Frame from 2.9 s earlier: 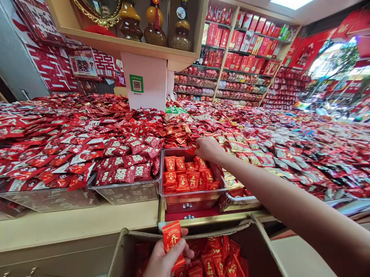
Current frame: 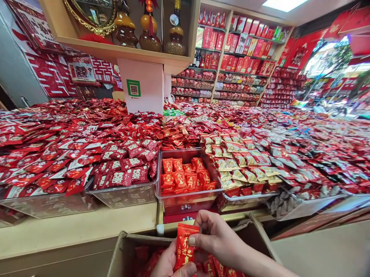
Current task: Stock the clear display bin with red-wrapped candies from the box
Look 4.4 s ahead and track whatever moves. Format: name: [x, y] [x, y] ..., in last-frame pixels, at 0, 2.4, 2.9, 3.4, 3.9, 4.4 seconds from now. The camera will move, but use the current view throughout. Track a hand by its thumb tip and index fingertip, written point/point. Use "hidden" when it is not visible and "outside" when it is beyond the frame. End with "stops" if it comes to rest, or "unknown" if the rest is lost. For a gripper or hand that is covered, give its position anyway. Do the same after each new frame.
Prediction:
right hand: [187, 240]/[196, 233] [200, 167]/[196, 168] [259, 271]/outside [233, 265]/[228, 264] outside outside/[206, 270]

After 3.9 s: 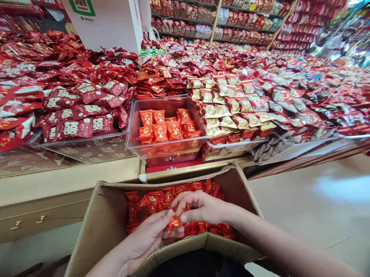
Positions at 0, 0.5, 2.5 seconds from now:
left hand: [175, 212]/[180, 216] outside/[200, 265] [170, 246]/[171, 228]
right hand: [183, 217]/[176, 213] [189, 214]/[186, 204] [160, 211]/[158, 205]

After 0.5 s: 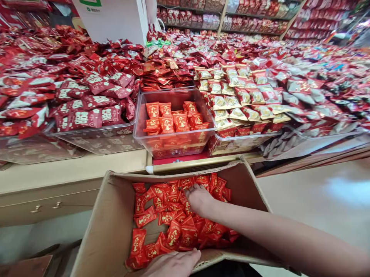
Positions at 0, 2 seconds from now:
left hand: outside/[204, 254] [175, 233]/[176, 218]
right hand: [193, 206]/[190, 197] [165, 201]/[163, 196]

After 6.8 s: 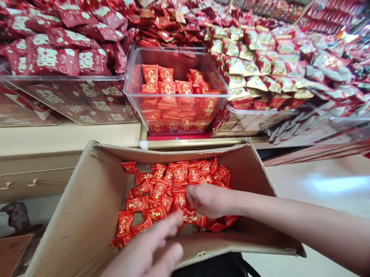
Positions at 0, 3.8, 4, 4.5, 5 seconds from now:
red candy packet with gold characters: hidden [185, 171] [188, 148] [187, 126] [177, 132]
right hand: [200, 215]/[192, 206] [188, 168]/[184, 163] [195, 142]/[200, 135] [209, 124]/[208, 120] [195, 152]/[186, 149]

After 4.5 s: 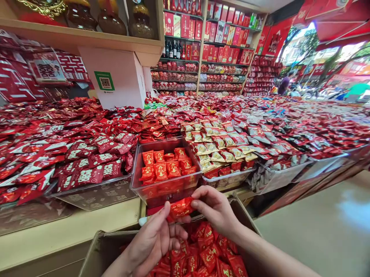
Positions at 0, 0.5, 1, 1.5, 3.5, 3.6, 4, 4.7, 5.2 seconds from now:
red candy packet with gold characters: [180, 209] [174, 214] [160, 152] hidden hidden hidden hidden hidden hidden
red candy packet with gold characters: hidden hidden hidden hidden hidden hidden [181, 231] [184, 216] [188, 220]
left hand: [172, 204]/[186, 207] [171, 207]/[164, 193] [163, 202]/[167, 200] [171, 212]/[173, 208] unknown
right hand: [194, 205]/[193, 201] [189, 232]/[182, 230] [166, 156]/[166, 158] unknown

